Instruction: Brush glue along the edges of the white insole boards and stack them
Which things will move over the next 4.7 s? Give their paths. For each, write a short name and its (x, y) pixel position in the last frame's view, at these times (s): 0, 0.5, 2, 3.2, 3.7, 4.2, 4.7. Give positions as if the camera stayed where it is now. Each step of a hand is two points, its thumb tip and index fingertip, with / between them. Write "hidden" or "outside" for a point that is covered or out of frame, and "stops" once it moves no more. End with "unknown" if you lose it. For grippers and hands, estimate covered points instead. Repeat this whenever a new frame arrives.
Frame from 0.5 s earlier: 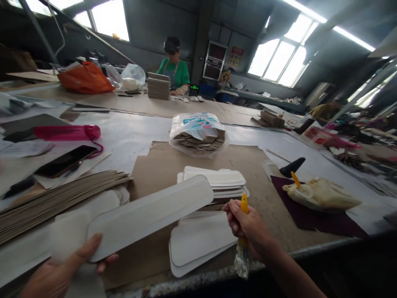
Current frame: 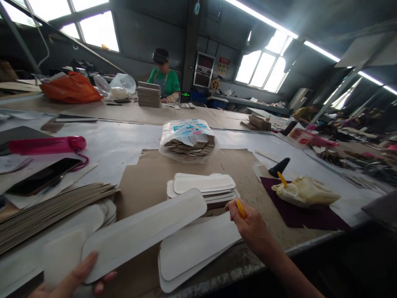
yellow-handled glue brush: (242, 213) (253, 222) (224, 251) (202, 251) (212, 271) (217, 230) (188, 228)
bunch of thin white strips: hidden hidden (160, 248) (164, 267) (180, 270) outside (171, 293)
thin white strip: hidden hidden hidden hidden (201, 246) (218, 258) (206, 243)
right hand: (230, 205)/(229, 215) (251, 205)/(240, 212) (216, 249)/(210, 245) (180, 243)/(184, 246) (199, 248)/(199, 254) (204, 242)/(215, 248) (185, 243)/(194, 241)

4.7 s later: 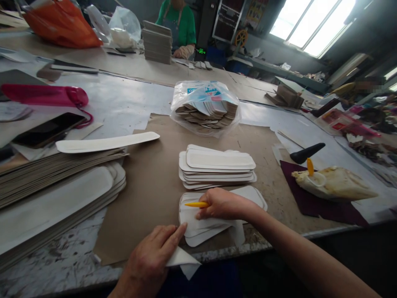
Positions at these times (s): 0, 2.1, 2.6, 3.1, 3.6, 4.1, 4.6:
yellow-handled glue brush: (201, 204) (250, 194) (264, 191) (263, 204) (259, 207) (262, 206) (280, 216)
bunch of thin white strips: (183, 261) hidden hidden (170, 232) (162, 239) (158, 222) (157, 232)
thin white strip: (220, 222) (214, 213) (214, 210) (215, 213) (214, 213) (209, 213) (216, 217)
right hand: (198, 219)/(208, 217) (245, 198)/(248, 198) (260, 192)/(264, 193) (263, 202)/(255, 196) (257, 207)/(250, 197) (259, 204)/(251, 203) (260, 204)/(256, 207)

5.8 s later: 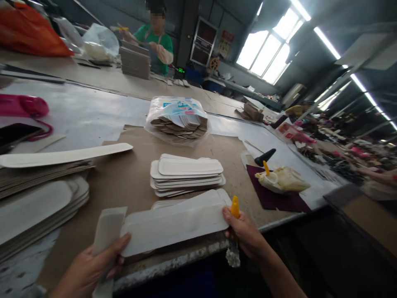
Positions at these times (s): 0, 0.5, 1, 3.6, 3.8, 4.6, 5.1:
yellow-handled glue brush: (234, 230) (238, 229) (243, 201) (226, 180) (231, 164) (241, 158) (243, 191)
white insole board: (176, 226) (182, 222) (190, 225) (175, 192) (178, 169) (193, 166) (193, 166)
bunch of thin white strips: (107, 244) (115, 248) (134, 255) (113, 206) (121, 170) (137, 157) (145, 230)
thin white strip: (176, 226) (181, 222) (189, 224) (175, 192) (178, 169) (193, 166) (193, 166)
left hand: (134, 232)/(125, 252) (136, 229)/(132, 252) (154, 257)/(147, 291) (141, 202)/(132, 223) (145, 163)/(138, 180) (150, 155)/(140, 166) (158, 228)/(153, 229)
right hand: (223, 208)/(225, 222) (223, 207)/(223, 215) (227, 188)/(228, 193) (213, 163)/(218, 170) (216, 156)/(222, 163) (231, 147)/(229, 156) (236, 182)/(228, 189)

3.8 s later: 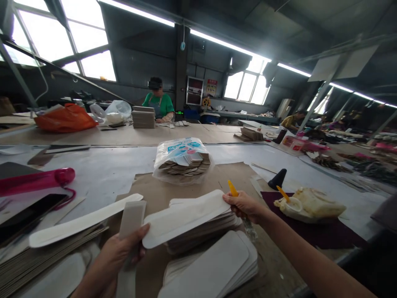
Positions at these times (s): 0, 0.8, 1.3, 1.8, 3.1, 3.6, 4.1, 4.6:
yellow-handled glue brush: (239, 201) (248, 191) (259, 237) (215, 282) outside outside (253, 257) outside
white insole board: (186, 218) (201, 209) stops
white insole board: (208, 272) (208, 272) (205, 283) (212, 283) (212, 286) (209, 277) (207, 281) (207, 277)
bunch of thin white strips: (130, 236) (145, 213) outside outside outside outside outside outside
thin white strip: (186, 218) (201, 209) stops
left hand: (152, 223)/(146, 242) (158, 207)/(148, 222) outside outside outside outside (172, 297)/outside outside
right hand: (221, 195)/(229, 202) (235, 181)/(236, 190) (247, 227)/(242, 235) (205, 274)/(209, 275) outside outside (245, 253)/(241, 251) outside

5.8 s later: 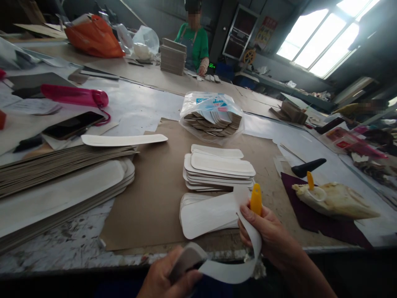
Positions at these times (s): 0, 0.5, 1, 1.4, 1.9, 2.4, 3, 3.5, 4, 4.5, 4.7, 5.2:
yellow-handled glue brush: (256, 225) (208, 209) (195, 207) (193, 208) (255, 209) (252, 204) (246, 204) (249, 205) (274, 204) (276, 225) (278, 232) (273, 241)
bunch of thin white strips: (187, 263) (174, 221) (168, 220) (170, 217) (175, 213) (176, 214) (179, 213) (181, 214) (183, 214) (164, 221) (159, 226) (150, 241)
thin white strip: (247, 257) (221, 230) (219, 224) (219, 224) (217, 213) (213, 215) (211, 214) (215, 215) (222, 216) (215, 217) (218, 220) (216, 221)
left hand: (199, 265)/(192, 267) (190, 222)/(182, 228) (186, 217)/(181, 224) (189, 215)/(181, 226) (191, 216)/(179, 226) (193, 219)/(179, 235) (196, 218)/(181, 238) (196, 219)/(183, 232) (198, 219)/(183, 235) (184, 220)/(174, 230) (178, 223)/(170, 234) (173, 221)/(167, 227)
right hand: (240, 206)/(238, 212) (209, 218)/(208, 221) (195, 215)/(199, 218) (195, 215)/(199, 215) (248, 214)/(254, 222) (249, 208)/(252, 210) (248, 208)/(250, 210) (247, 207)/(251, 210) (267, 202)/(272, 210) (259, 207)/(259, 214) (258, 210)/(263, 223) (256, 215)/(262, 228)

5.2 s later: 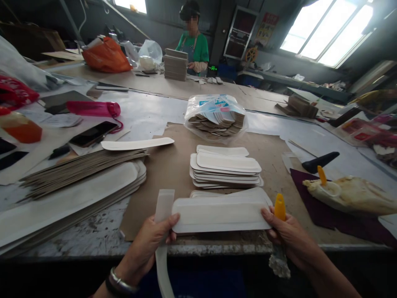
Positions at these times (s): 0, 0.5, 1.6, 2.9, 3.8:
yellow-handled glue brush: (279, 233) (277, 202) (265, 162) (264, 166) (269, 172)
white insole board: (222, 214) (221, 182) (224, 162) (225, 166) (222, 180)
bunch of thin white strips: (163, 232) (173, 189) (190, 153) (187, 188) hidden
thin white strip: (222, 214) (223, 181) (225, 160) (227, 164) (224, 179)
left hand: (181, 214)/(177, 220) (192, 177)/(186, 184) (204, 154)/(196, 158) (213, 163)/(207, 172) (198, 179)/(198, 160)
right hand: (261, 208)/(268, 222) (263, 178)/(267, 191) (254, 164)/(261, 169) (253, 169)/(250, 171) (260, 186)/(262, 167)

